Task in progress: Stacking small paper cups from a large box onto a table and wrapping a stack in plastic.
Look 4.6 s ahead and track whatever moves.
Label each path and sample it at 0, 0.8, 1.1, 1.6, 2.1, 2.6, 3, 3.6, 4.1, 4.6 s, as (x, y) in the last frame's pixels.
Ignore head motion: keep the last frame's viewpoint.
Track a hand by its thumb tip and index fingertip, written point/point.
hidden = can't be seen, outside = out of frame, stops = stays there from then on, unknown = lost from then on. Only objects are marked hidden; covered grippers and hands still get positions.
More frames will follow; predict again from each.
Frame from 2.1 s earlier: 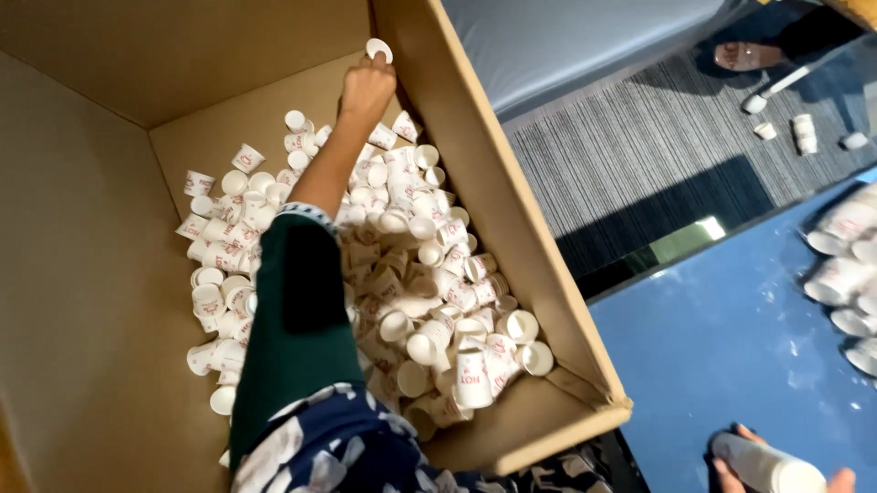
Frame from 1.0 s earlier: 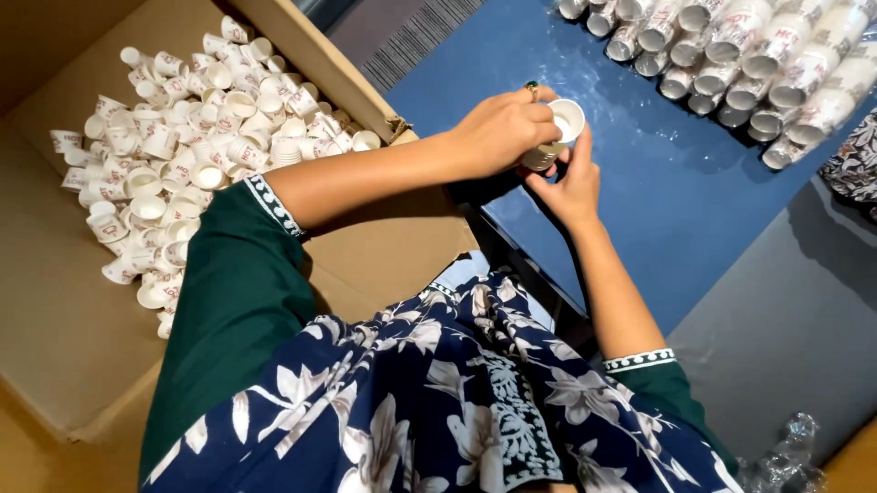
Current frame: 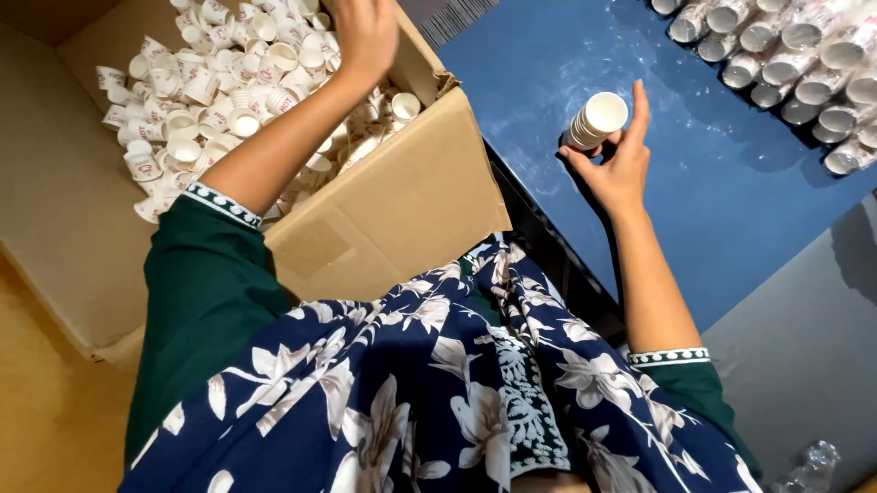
small white paper cup: hidden hidden hidden hidden hidden hidden hidden (601, 72) (606, 107) hidden
left hand: outside (335, 73)/(335, 65) outside (590, 119)/(595, 108) outside (374, 86)/(362, 64) (381, 86)/(361, 62) (591, 100)/(641, 61) (584, 140)/(616, 93) unknown
right hand: (563, 148)/(644, 89) (566, 150)/(637, 85) (561, 149)/(633, 83) (568, 147)/(634, 80) (557, 144)/(595, 111) (556, 144)/(588, 121) (558, 142)/(590, 119) (556, 142)/(587, 114) (565, 136)/(648, 84) (555, 139)/(618, 88)

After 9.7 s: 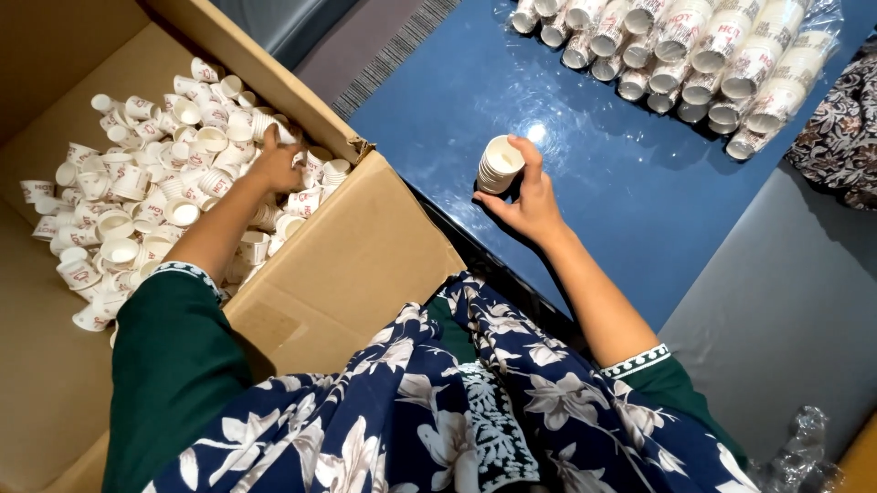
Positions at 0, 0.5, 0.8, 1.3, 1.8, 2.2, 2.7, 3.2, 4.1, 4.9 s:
short bunch of nested paper cups: hidden (287, 134) (276, 132) (270, 134) (332, 53) (506, 126) (507, 151) hidden hidden hidden
left hand: (305, 171)/(305, 140) (299, 153)/(278, 122) (263, 135)/(244, 94) (264, 141)/(244, 114) (311, 80)/(315, 38) (489, 150)/(509, 134) (488, 188)/(514, 164) (280, 64)/(250, 38) (304, 187)/(303, 174) (299, 60)/(251, 23)
right hand: (476, 195)/(514, 137) (477, 197)/(515, 139) (478, 196)/(517, 140) (476, 197)/(514, 138) (478, 197)/(516, 138) (481, 191)/(545, 130) (477, 191)/(523, 141) (478, 194)/(518, 157) stops

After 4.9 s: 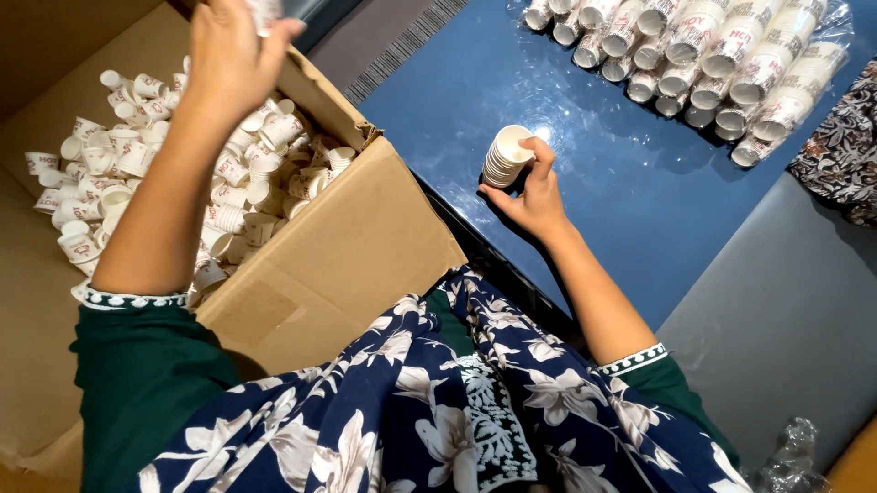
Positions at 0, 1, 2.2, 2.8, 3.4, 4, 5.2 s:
left hand: (311, 41)/outside (538, 176)/(542, 127) (335, 170)/(312, 167) (312, 157)/(310, 150) (313, 160)/(309, 146) (302, 172)/(302, 159) (486, 130)/(499, 116)
right hand: (483, 186)/(526, 145) (489, 180)/(541, 130) (485, 181)/(536, 121) (486, 181)/(537, 121) (485, 180)/(535, 121) (485, 179)/(536, 119) (483, 182)/(541, 117)

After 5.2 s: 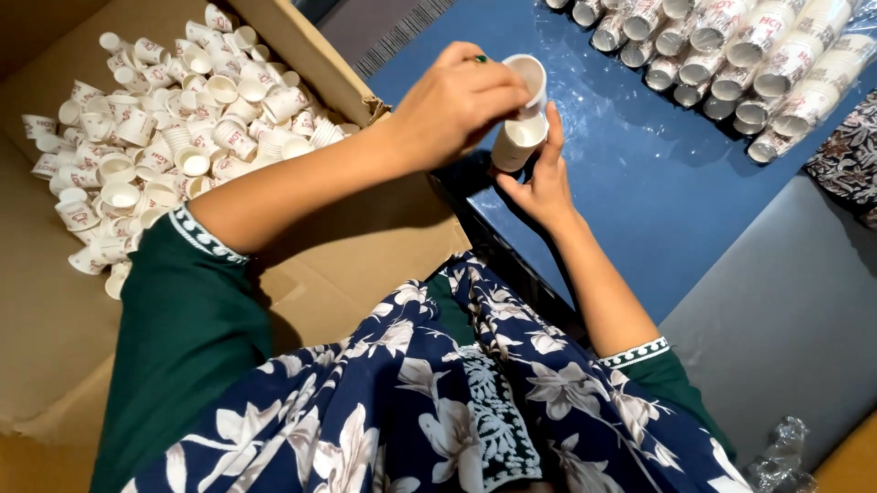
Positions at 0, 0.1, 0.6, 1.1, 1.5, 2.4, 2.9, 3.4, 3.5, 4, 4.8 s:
small white paper cup: (523, 84) (539, 107) hidden hidden hidden hidden hidden hidden hidden hidden hidden
small white paper cup: hidden hidden hidden hidden hidden (298, 64) (536, 83) hidden hidden hidden hidden
left hand: (501, 116)/(516, 102) (514, 138)/(532, 126) (464, 63)/(462, 50) (311, 156)/(319, 130) (318, 134)/(316, 129) (305, 67)/(292, 77) (513, 110)/(522, 90) (482, 119)/(496, 100) (402, 49)/(397, 27) (335, 139)/(330, 138) (298, 122)/(295, 127)

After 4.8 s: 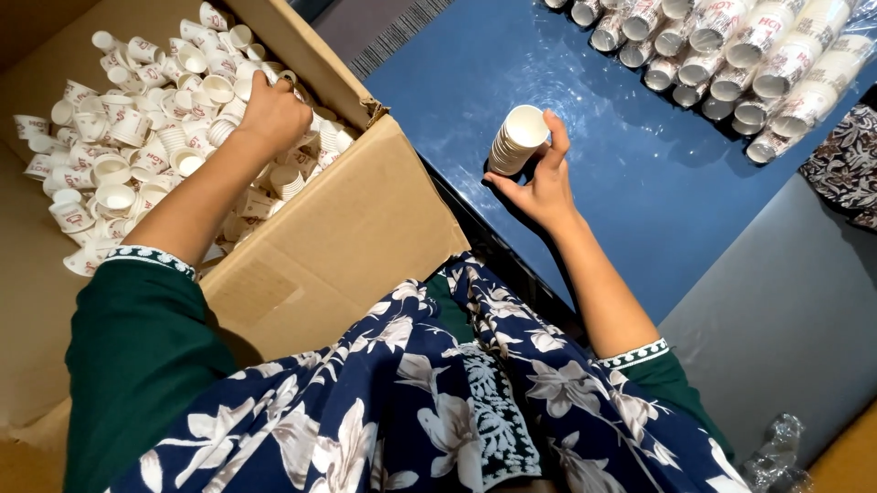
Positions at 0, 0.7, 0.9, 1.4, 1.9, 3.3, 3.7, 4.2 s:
small white paper cup: hidden (419, 22) (524, 95) hidden hidden hidden hidden hidden
left hand: (294, 119)/(291, 124) (380, 37)/(395, 25) (497, 111)/(519, 100) (441, 70)/(447, 45) (335, 154)/(327, 128) (510, 129)/(527, 119) (430, 83)/(460, 61) (335, 151)/(317, 116)
right hand: (487, 174)/(550, 113) (489, 173)/(553, 108) (489, 171)/(566, 108) (486, 177)/(550, 116) (489, 177)/(555, 114) (492, 169)/(575, 115) (485, 173)/(555, 117) (490, 174)/(559, 114)

